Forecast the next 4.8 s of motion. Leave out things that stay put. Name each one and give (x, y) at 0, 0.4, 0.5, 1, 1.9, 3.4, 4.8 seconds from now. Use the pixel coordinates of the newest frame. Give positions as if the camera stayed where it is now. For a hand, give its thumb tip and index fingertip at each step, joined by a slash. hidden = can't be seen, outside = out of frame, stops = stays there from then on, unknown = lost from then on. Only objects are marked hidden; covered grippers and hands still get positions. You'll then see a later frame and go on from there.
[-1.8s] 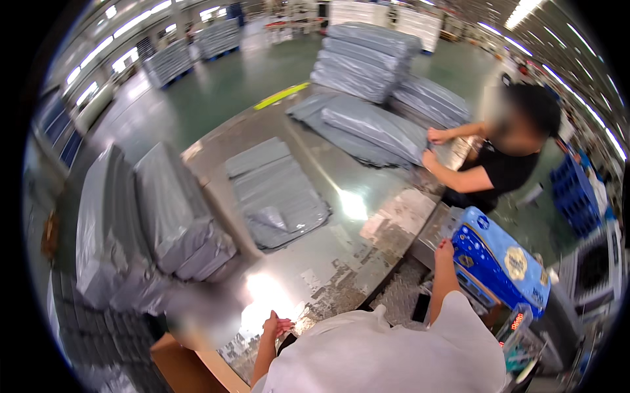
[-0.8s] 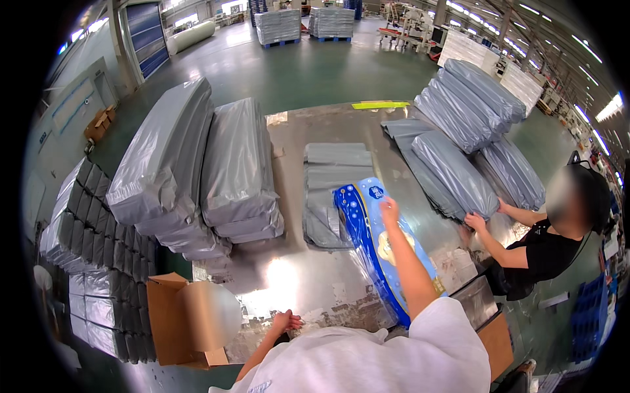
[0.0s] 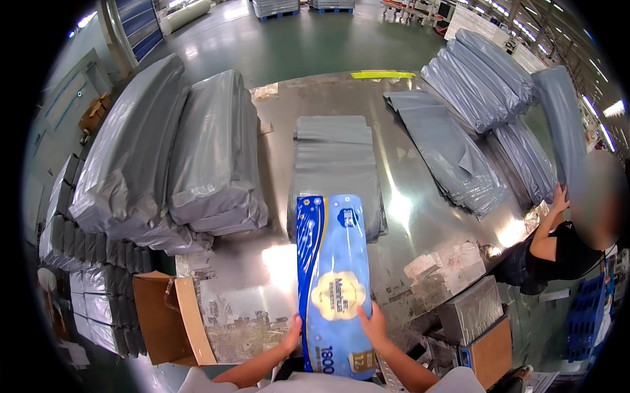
gray plastic mailer bag: (335, 172) (330, 171) (334, 170) (331, 180) (338, 261) (342, 230) (341, 203)
left hand: (299, 315)/(303, 311) (293, 211)/(295, 198) (306, 216)/(308, 203) (301, 221)/(298, 217) (305, 351)/(303, 348) (191, 342)/(188, 342) (310, 249)/(314, 246)
right hand: (361, 308)/(368, 301) (368, 220)/(368, 216) (368, 216)/(369, 212) (377, 221)/(377, 220) (373, 349)/(375, 344) (377, 319)/(375, 322) (376, 252)/(367, 252)

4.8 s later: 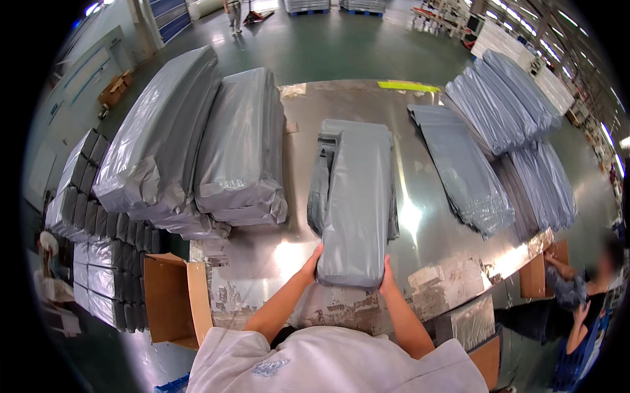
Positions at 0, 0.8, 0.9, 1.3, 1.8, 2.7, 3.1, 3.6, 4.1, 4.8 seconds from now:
gray plastic mailer bag: (356, 208) (218, 116) (215, 122) (218, 132) stops
blue tissue pack: hidden hidden hidden (488, 374) (488, 374) (441, 286) (410, 245) (365, 253) (343, 272) (345, 284)
left hand: (323, 249)/(325, 246) (168, 187)/(173, 180) (185, 207)/(180, 195) (281, 270)/(286, 270) (299, 304)/(302, 315) (302, 306)/(304, 310) (324, 293)/(325, 293) (336, 292)/(329, 280) (308, 306)/(311, 296) (322, 238)/(327, 227)
right hand: (384, 258)/(375, 257) (248, 153)/(256, 147) (246, 176)/(258, 161) (338, 289)/(335, 289) (446, 318)/(458, 302) (395, 181)/(399, 174) (422, 237)/(435, 229) (369, 258)/(385, 238) (359, 271)/(370, 256) (386, 249)/(384, 243)

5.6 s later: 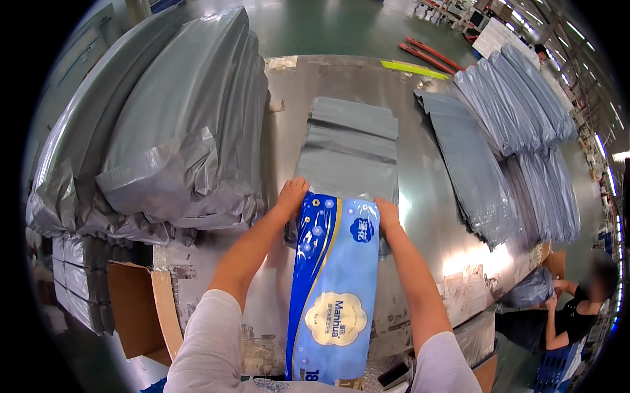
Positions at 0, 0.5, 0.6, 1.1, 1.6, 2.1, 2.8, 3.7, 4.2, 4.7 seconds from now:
blue tissue pack: (333, 290) (333, 290) (333, 290) (333, 290) (333, 290) (326, 367) hidden hidden hidden hidden
gray plastic mailer bag: (346, 172) (346, 168) (347, 167) (351, 175) (344, 202) (340, 269) (346, 255) (343, 246) (346, 262) (352, 237)
left hand: (302, 196)/(305, 189) (304, 187)/(305, 184) (306, 188)/(306, 186) (296, 202)/(294, 201) (288, 261)/(286, 262) (283, 345)/(281, 339) (326, 339)/(323, 334) (166, 342)/(162, 340) (272, 314)/(295, 310) (275, 315)/(291, 310)
right hand: (376, 209)/(377, 205) (377, 211)/(375, 208) (376, 211)/(374, 209) (381, 222)/(381, 220) (373, 278)/(374, 277) (363, 355)/(362, 347) (366, 332)/(365, 334) (372, 331)/(367, 331) (383, 324)/(363, 319) (385, 324)/(376, 317)

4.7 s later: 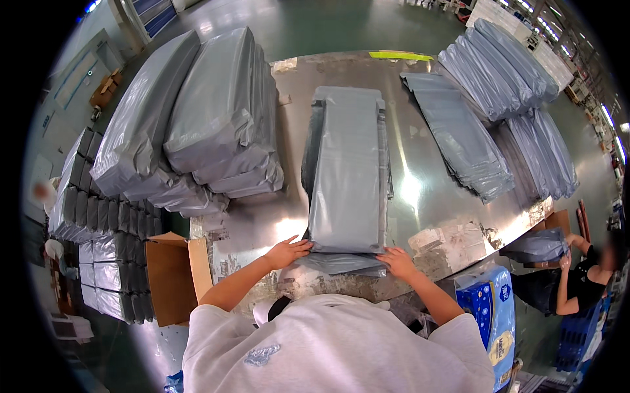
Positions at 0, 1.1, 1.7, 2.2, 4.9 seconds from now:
gray plastic mailer bag: (348, 179) (347, 168) (349, 163) (319, 109) (206, 85)
left hand: (294, 258)/(308, 252) (313, 219)/(306, 205) (315, 195)/(324, 201) (260, 177)/(259, 156) (317, 190)/(319, 178)
right hand: (388, 264)/(379, 257) (381, 226)/(390, 214) (379, 202)/(369, 205) (364, 177)/(354, 166) (461, 237)/(471, 231)

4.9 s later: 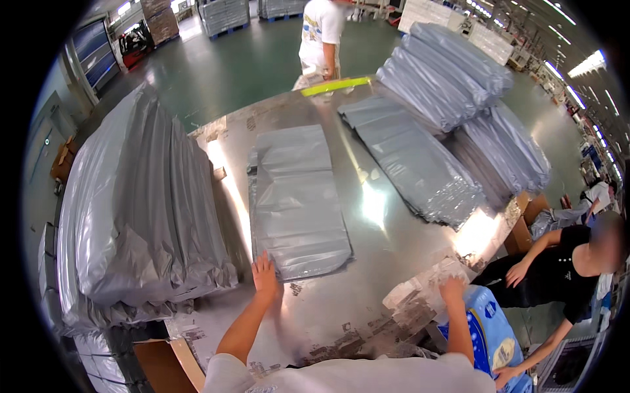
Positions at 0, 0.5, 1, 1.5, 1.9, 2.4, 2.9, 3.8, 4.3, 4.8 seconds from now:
blue tissue pack: hidden outside outside (470, 385) (381, 381) (320, 304) (310, 340) (312, 351) (314, 337) (314, 337)
left hand: (275, 273)/(273, 261) (282, 287)/(283, 268) (284, 282)/(282, 266) (283, 286)/(286, 269) (281, 289)/(283, 270) (308, 323)/(308, 309) (323, 379)/(317, 372) outside (269, 251)/(273, 240) (268, 254)/(266, 248)
right hand: (438, 283)/(447, 273) (358, 318)/(352, 328) (477, 311)/(480, 310) (439, 320)/(444, 316) (330, 234)/(331, 232) (384, 290)/(388, 279) (365, 356)/(365, 354) (369, 387)/(375, 390) (342, 261)/(339, 255) (341, 241)/(340, 240)

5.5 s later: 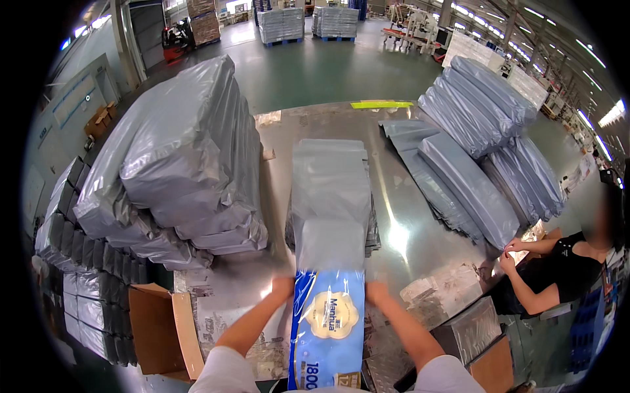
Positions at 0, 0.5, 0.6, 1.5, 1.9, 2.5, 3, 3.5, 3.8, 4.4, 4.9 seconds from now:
blue tissue pack: (329, 324) (325, 351) (337, 321) hidden hidden hidden hidden hidden hidden hidden hidden
gray plastic mailer bag: (332, 221) (322, 265) (339, 239) (335, 261) (335, 254) (333, 253) (334, 230) (331, 226) (322, 238) (275, 354) (242, 371)
left hand: (293, 285)/(291, 287) (290, 346)/(289, 339) (295, 331)/(291, 327) (348, 343)/(346, 338) (175, 351)/(173, 350) (292, 329)/(312, 326) (292, 288)/(296, 297) (302, 273)/(307, 270) (289, 275)/(297, 274) (240, 380)/(259, 376) outside
right hand: (365, 293)/(368, 292) (365, 352)/(365, 348) (369, 334)/(373, 333) (365, 342)/(361, 343) (371, 343)/(367, 344) (372, 332)/(358, 327) (369, 292)/(368, 299) (363, 273)/(356, 274) (355, 277)/(349, 276) (330, 376)/(322, 375) outside/(292, 392)

